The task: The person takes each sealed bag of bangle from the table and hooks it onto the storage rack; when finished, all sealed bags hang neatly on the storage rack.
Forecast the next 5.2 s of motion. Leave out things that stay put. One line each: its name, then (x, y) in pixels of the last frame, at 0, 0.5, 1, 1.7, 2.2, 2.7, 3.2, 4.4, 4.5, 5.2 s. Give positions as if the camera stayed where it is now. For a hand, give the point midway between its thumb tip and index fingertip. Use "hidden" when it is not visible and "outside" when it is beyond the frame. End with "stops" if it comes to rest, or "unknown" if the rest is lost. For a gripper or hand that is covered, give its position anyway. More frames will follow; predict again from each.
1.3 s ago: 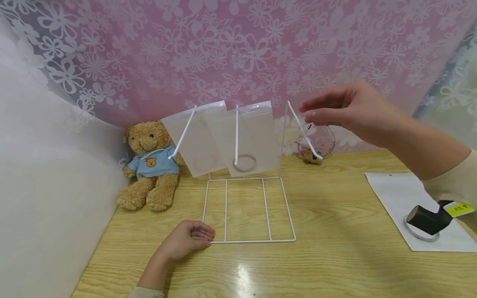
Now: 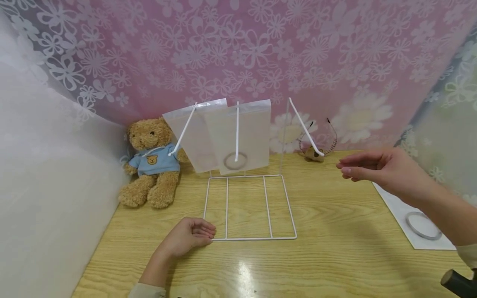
translucent sealed bag with bangle: (417, 215) (417, 215) (417, 215) (417, 215) (417, 215) (417, 215) (413, 203) (393, 195) (389, 191) (392, 185)
right hand: (348, 167) (358, 177) (372, 182) (390, 180) (399, 176) (407, 176) (409, 175) (413, 169) (420, 167) (427, 164)

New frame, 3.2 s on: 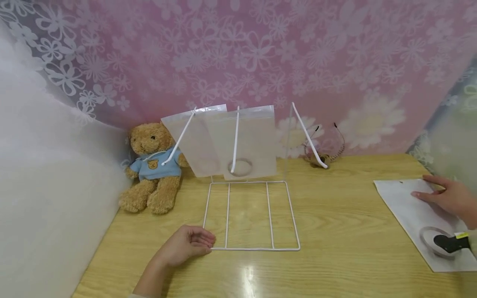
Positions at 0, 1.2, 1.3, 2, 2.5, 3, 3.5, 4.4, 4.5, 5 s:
translucent sealed bag with bangle: (428, 222) (402, 215) (398, 211) (396, 210) (381, 213) (359, 242) (333, 244) (303, 237) (303, 235) (294, 214)
right hand: (424, 184) (429, 177) (436, 175) (445, 173) (437, 170) (412, 175) (385, 171) (361, 162) (358, 163) (348, 153)

